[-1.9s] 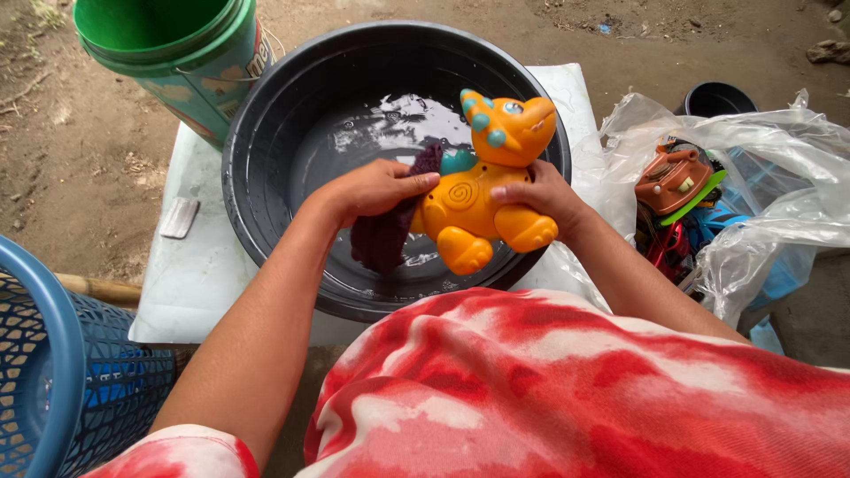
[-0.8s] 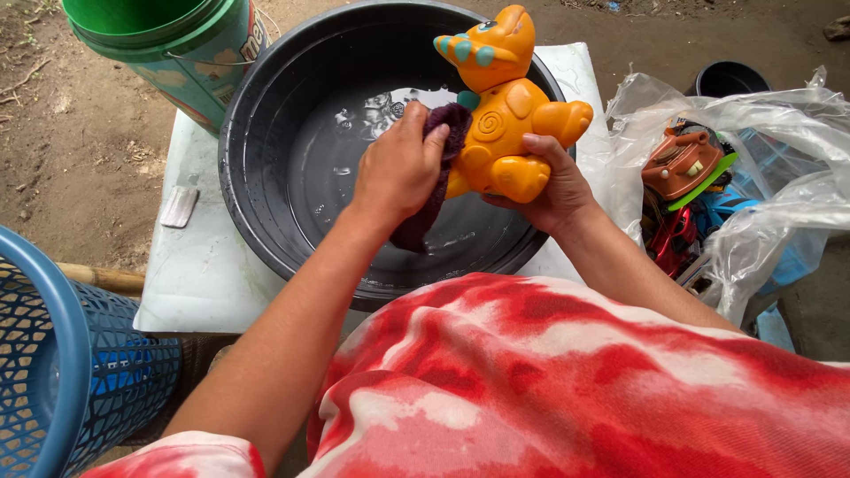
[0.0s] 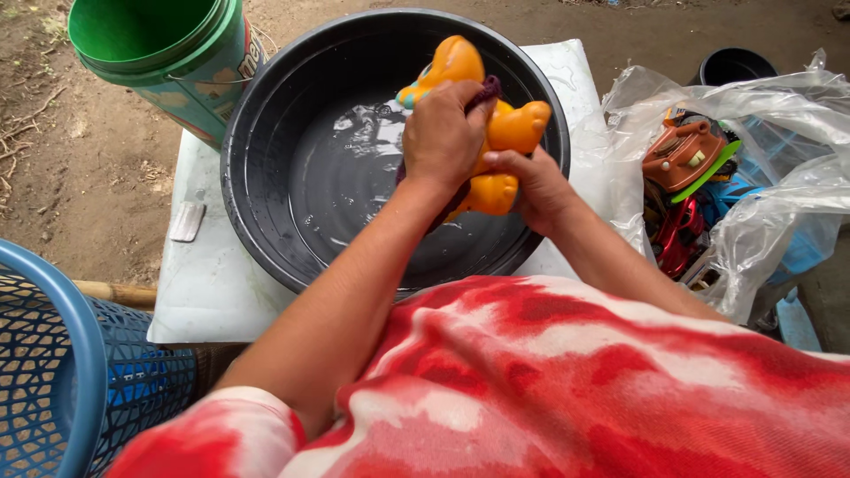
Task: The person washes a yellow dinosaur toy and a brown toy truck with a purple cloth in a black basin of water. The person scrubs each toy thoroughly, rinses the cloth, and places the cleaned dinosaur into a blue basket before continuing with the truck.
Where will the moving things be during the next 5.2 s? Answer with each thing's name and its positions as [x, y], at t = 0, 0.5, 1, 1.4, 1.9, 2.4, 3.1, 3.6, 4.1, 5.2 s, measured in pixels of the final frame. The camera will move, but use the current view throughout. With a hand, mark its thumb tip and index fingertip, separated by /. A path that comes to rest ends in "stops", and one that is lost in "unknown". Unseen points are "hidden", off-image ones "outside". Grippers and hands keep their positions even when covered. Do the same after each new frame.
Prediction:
yellow dinosaur toy: [497, 130] [460, 110] [480, 146] [497, 120] [485, 120] [495, 120] [500, 121] [494, 126] [465, 103] [495, 100]
purple cloth: [454, 159] [528, 120] [448, 210] [466, 138] [406, 180] [395, 179] [409, 183] [427, 197] [439, 208] [435, 188]
left hand: [495, 100]/[487, 100] [531, 158]/[553, 134] [550, 80]/[529, 111] [489, 163]/[487, 130] [483, 163]/[481, 155] [478, 121]/[472, 117] [497, 149]/[485, 146] [438, 110]/[425, 112] [458, 151]/[447, 137] [422, 96]/[452, 103]
right hand: [493, 157]/[487, 133] [496, 146]/[489, 134] [485, 172]/[493, 135] [509, 141]/[499, 135] [508, 137]/[490, 133] [501, 138]/[489, 125] [512, 138]/[496, 132] [526, 137]/[504, 128] [550, 75]/[486, 121] [538, 111]/[481, 150]

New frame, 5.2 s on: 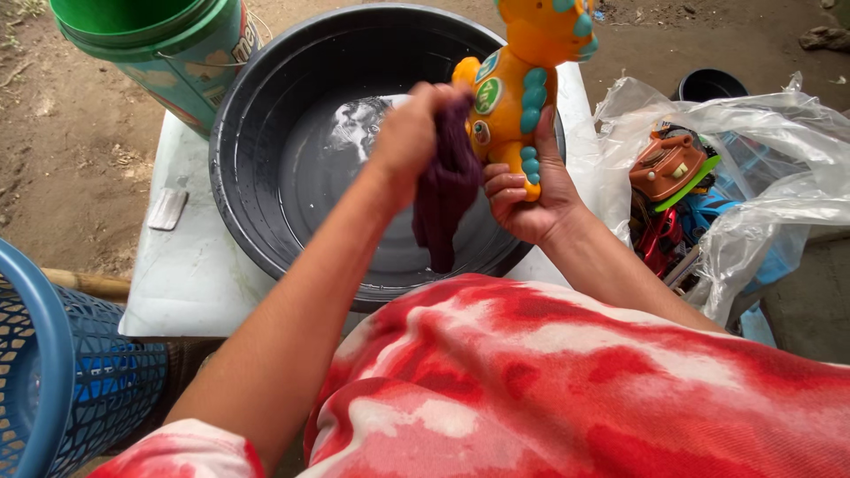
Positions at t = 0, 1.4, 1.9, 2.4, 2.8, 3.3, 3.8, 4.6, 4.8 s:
yellow dinosaur toy: [514, 96] [502, 118] [500, 116] [501, 119] [502, 125] [513, 125] [525, 121] [516, 122] [516, 122]
purple cloth: [446, 179] [464, 171] [474, 143] [462, 160] [454, 169] [467, 175] [417, 215] [442, 196] [451, 158]
left hand: [443, 84]/[472, 94] [468, 88]/[459, 86] [491, 143]/[483, 134] [469, 132]/[469, 123] [452, 96]/[442, 84] [457, 131]/[446, 128] [430, 199]/[397, 172] [452, 139]/[438, 141] [460, 146]/[448, 146]
right hand: [556, 110]/[494, 145] [526, 144]/[499, 191] [525, 149]/[499, 200] [532, 147]/[506, 203] [533, 155]/[487, 189] [549, 148]/[491, 177] [567, 146]/[468, 181] [561, 145]/[476, 185] [560, 143]/[477, 183]

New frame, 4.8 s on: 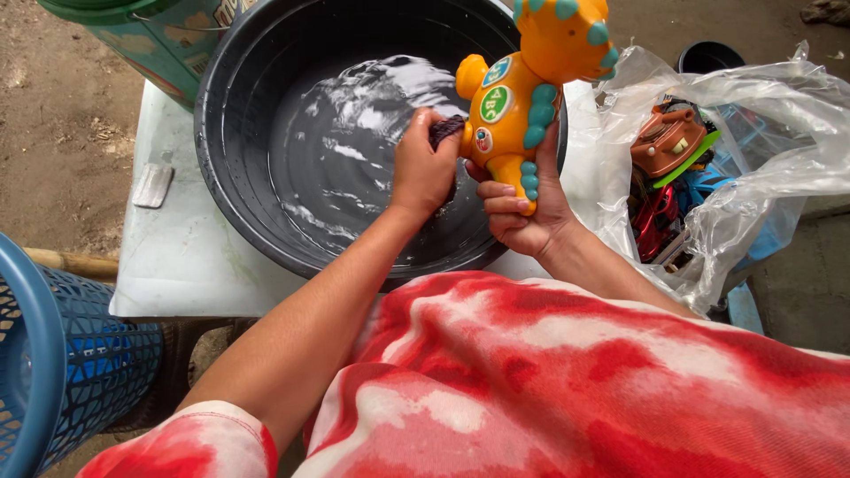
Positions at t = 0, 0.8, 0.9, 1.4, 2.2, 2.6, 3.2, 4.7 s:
yellow dinosaur toy: [515, 101] [517, 83] [516, 82] [508, 82] [467, 123] [466, 94] [490, 69] [499, 81]
purple cloth: [446, 139] [484, 120] [483, 120] [456, 160] [401, 171] [412, 168] [437, 175] [385, 135]
left hand: [456, 127]/[444, 126] [511, 146]/[506, 132] [511, 145]/[505, 131] [448, 103]/[441, 108] [412, 82]/[423, 100] [392, 74]/[405, 82] [409, 78]/[447, 105] [440, 88]/[442, 75]
right hand: [560, 124]/[474, 166] [560, 105]/[492, 130] [557, 101]/[489, 128] [552, 103]/[477, 136] [529, 133]/[468, 196] [614, 140]/[483, 141] [483, 125]/[482, 113] [500, 124]/[506, 122]

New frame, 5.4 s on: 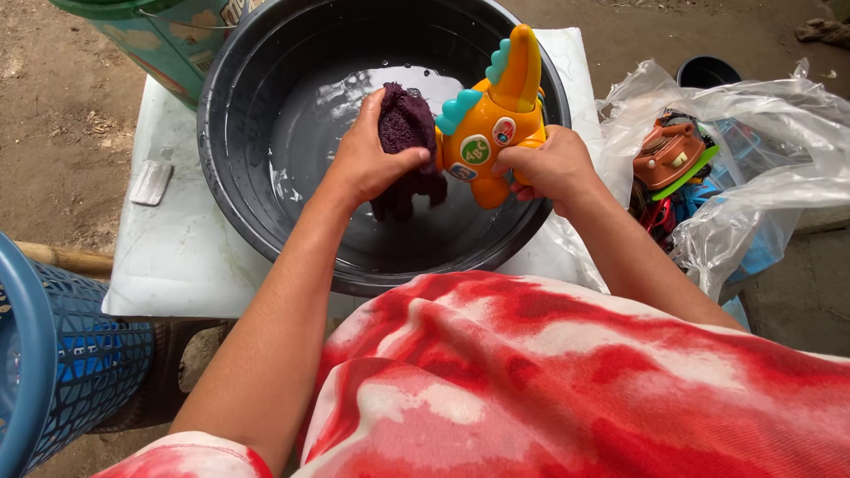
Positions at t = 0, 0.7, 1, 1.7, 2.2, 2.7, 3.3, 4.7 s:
yellow dinosaur toy: [485, 130] [481, 112] [483, 75] [485, 102] [477, 106] [472, 109] [479, 108] [476, 103]
purple cloth: [406, 149] [405, 145] [425, 160] [437, 177] [435, 177] [434, 173] [447, 186] [454, 194]
left hand: [427, 158]/[380, 83] [396, 113]/[375, 88] [405, 120]/[396, 98] [448, 124]/[428, 107] [428, 78]/[426, 119] [460, 102]/[423, 110] [462, 193]/[457, 170] [466, 155]/[458, 150]
right hand: [498, 161]/[506, 154] [500, 137]/[508, 120] [495, 129]/[513, 100] [508, 136]/[507, 120] [497, 138]/[498, 119] [481, 150]/[485, 126] [514, 133]/[512, 117] [482, 125]/[505, 95]

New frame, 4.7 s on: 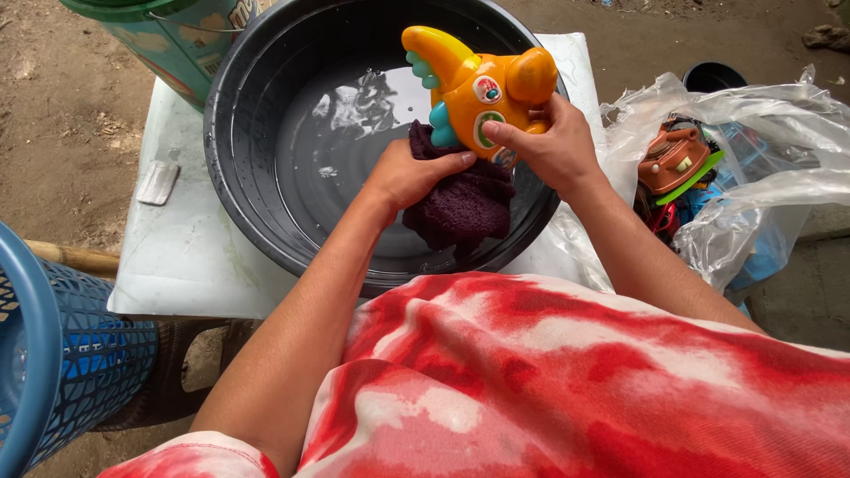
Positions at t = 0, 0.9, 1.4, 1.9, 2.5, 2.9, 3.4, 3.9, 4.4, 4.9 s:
yellow dinosaur toy: [481, 106] [481, 113] [485, 115] [490, 100] [509, 85] [513, 105] [479, 146] [485, 167] [479, 145] [466, 173]
purple cloth: [458, 197] [445, 197] [445, 201] [466, 192] [446, 138] [449, 125] [436, 104] [441, 118] [383, 84] [482, 92]
left hand: [471, 158]/[463, 153] [461, 154]/[449, 156] [453, 167]/[449, 158] [429, 141]/[447, 149] [423, 113]/[428, 99] [446, 96]/[441, 85] [399, 67]/[417, 78] [401, 64]/[424, 100] [372, 47]/[391, 54] [498, 122]/[476, 108]
right hand: [487, 129]/[510, 99] [493, 170]/[494, 131] [517, 130]/[500, 150] [547, 97]/[534, 108] [547, 105]/[528, 116] [541, 122]/[518, 130] [511, 118]/[515, 143] [454, 197]/[451, 144] [457, 183]/[464, 132] [446, 191]/[457, 150]

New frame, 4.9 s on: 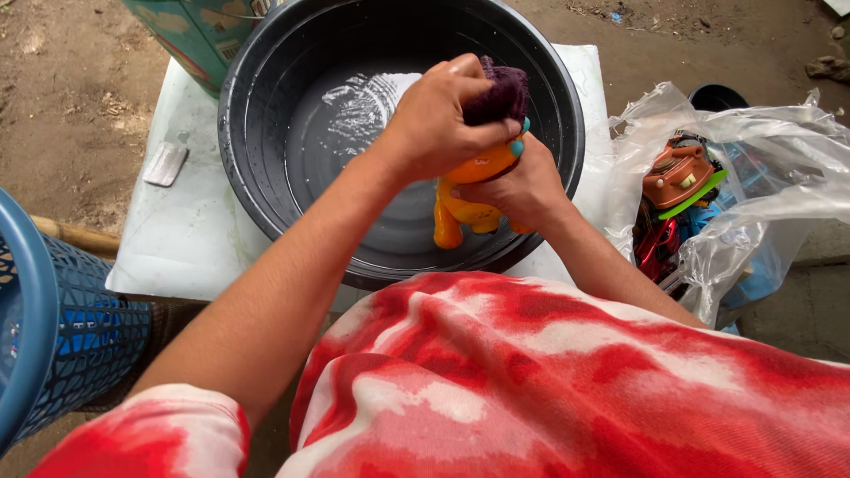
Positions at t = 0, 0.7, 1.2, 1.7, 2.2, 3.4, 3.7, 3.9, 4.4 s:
yellow dinosaur toy: [475, 173] [487, 151] [488, 150] [505, 151] [523, 135] [515, 122] [523, 120] [512, 128] [499, 122]
purple cloth: [497, 93] [445, 68] [438, 90] [470, 107] [476, 97] [428, 98] [372, 179] [383, 184] [435, 110]
left hand: [512, 123]/[490, 108] [474, 66]/[467, 73] [463, 106]/[459, 95] [489, 119]/[479, 104] [499, 134]/[494, 107] [446, 77]/[431, 87] [398, 186]/[386, 160] [401, 150]/[400, 149] [450, 110]/[435, 117]
right hand: [455, 189]/[468, 149] [466, 177]/[475, 136] [470, 162]/[478, 132] [476, 167]/[488, 137] [479, 158]/[494, 125] [498, 137]/[516, 99] [512, 134]/[525, 96] [504, 142]/[512, 109] [483, 140]/[498, 104]

